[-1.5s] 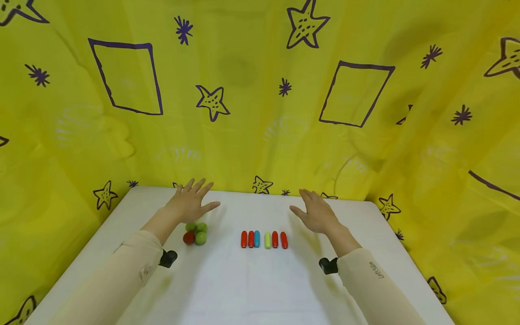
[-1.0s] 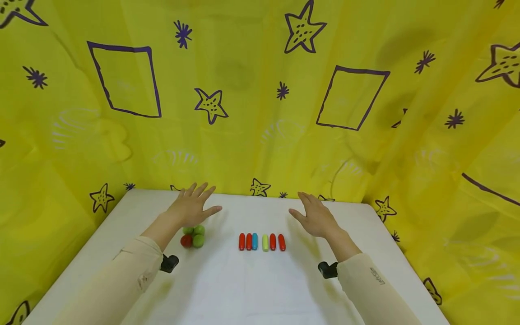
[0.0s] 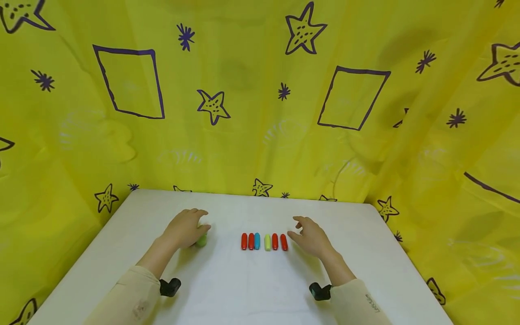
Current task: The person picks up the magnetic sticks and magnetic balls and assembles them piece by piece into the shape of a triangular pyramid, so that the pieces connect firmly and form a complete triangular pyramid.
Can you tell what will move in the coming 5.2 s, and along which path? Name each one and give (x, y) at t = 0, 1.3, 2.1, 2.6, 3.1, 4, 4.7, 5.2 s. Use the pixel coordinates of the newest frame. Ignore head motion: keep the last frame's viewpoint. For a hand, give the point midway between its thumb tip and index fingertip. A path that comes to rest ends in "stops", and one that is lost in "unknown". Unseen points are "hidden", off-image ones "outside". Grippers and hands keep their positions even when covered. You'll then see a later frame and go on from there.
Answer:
green magnetic ball: hidden (205, 228) (211, 225) (217, 227) (231, 235) (243, 247) stops
red magnetic stick: (284, 242) (285, 241) (284, 240) (281, 237) (270, 239) (259, 250) stops
left hand: (212, 220) (210, 228) (217, 225) (223, 227) (238, 235) (250, 247) (252, 249) (252, 252)
right hand: (295, 226) (288, 241) (291, 240) (285, 240) (273, 244) (262, 252) (263, 251) (266, 246)

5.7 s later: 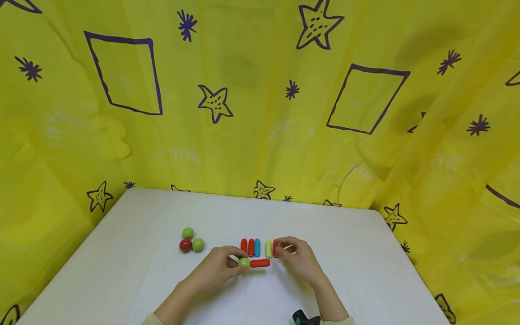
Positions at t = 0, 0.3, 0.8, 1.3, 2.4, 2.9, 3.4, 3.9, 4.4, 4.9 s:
green magnetic ball: (245, 264) (244, 264) (244, 267) (245, 266) (246, 266) (248, 268) (248, 269) (247, 268) (252, 264) (255, 263)
red magnetic stick: (260, 264) (260, 265) (259, 267) (261, 267) (262, 266) (260, 269) (259, 271) (262, 265) (265, 259) (266, 255)
red magnetic stick: (276, 249) (276, 249) (279, 247) (283, 248) (267, 247) (257, 253) (254, 255) (252, 258) (246, 256) (246, 254)
right hand: (278, 247) (280, 248) (281, 253) (287, 251) (268, 248) (258, 257) (254, 259) (254, 260) (261, 255) (257, 265)

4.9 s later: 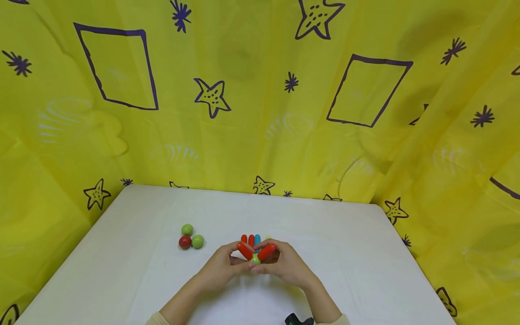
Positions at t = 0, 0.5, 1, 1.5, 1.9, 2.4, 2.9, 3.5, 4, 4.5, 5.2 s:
green magnetic ball: (255, 260) (258, 260) (260, 260) (264, 261) (265, 261) (266, 262) (266, 263) stops
red magnetic stick: (245, 251) (245, 251) (245, 254) (249, 258) (250, 258) (250, 259) (250, 261) (251, 263) stops
green magnetic ball: (197, 242) (197, 242) (197, 242) (197, 242) (197, 242) (197, 242) (197, 242) (203, 243) (219, 252) (233, 262) (235, 263)
left hand: (258, 260) (258, 260) (256, 260) (250, 259) (240, 250) (226, 241) (210, 242) (208, 244) (227, 254) (240, 263) (242, 265)
right hand: (257, 262) (259, 262) (263, 263) (266, 264) (267, 263) (267, 264) (268, 268) stops

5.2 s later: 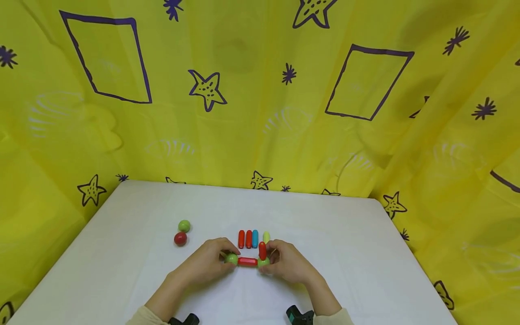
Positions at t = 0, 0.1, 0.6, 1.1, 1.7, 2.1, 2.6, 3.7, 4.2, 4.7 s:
pale yellow magnetic stick: (266, 237) (266, 237) (266, 237) (266, 237) (266, 237) (266, 237) (264, 236) (272, 227) (258, 235) (245, 245)
right hand: (264, 265) (265, 266) (263, 265) (259, 263) (265, 263) (271, 247) (269, 244) (273, 226) (259, 234) (248, 247)

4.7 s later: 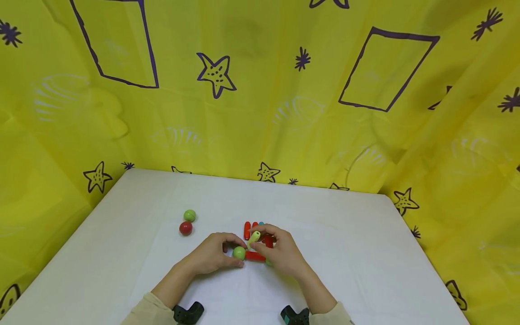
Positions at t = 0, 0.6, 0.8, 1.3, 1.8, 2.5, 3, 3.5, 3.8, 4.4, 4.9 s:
green magnetic ball: (270, 263) (272, 262) (272, 262) (274, 261) (275, 258) (271, 251) stops
red magnetic stick: (268, 242) (268, 242) (268, 242) (269, 243) (267, 245) (259, 245) (257, 246) (255, 247) stops
red magnetic stick: (255, 256) (255, 256) (255, 256) (258, 257) (260, 262) (261, 263) stops
green magnetic ball: (239, 254) (240, 255) (241, 254) (241, 260) (243, 270) (248, 278) (251, 281) (253, 282) stops
pale yellow magnetic stick: (253, 238) (248, 245) (248, 245) (249, 245) (249, 249) (247, 256) (245, 259) (245, 262) (246, 264) stops
red magnetic ball: (186, 228) (186, 228) (186, 228) (186, 228) (186, 228) (186, 228) (186, 228) (186, 228) (186, 228) (187, 228) (202, 235)
left hand: (249, 258) (251, 257) (252, 254) (251, 255) (253, 262) (252, 268) (250, 266) (246, 264) (230, 239) (195, 230) (211, 239)
right hand: (255, 240) (249, 247) (252, 245) (269, 252) (271, 257) (270, 252) stops

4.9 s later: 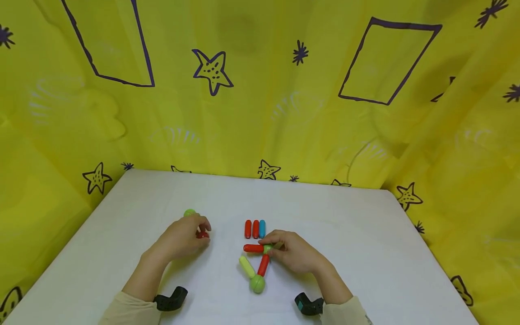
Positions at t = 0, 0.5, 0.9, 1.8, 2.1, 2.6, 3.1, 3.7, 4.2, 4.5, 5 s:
red magnetic ball: (202, 235) (231, 247) (235, 248) (234, 253) (235, 255) (237, 251) stops
left hand: (211, 238) (241, 248) (244, 250) (244, 260) (245, 260) (244, 254) stops
right hand: (267, 249) (266, 249) (266, 250) (267, 249) (266, 249) (267, 250) (269, 246) (269, 231) (264, 229) (270, 230) (275, 227)

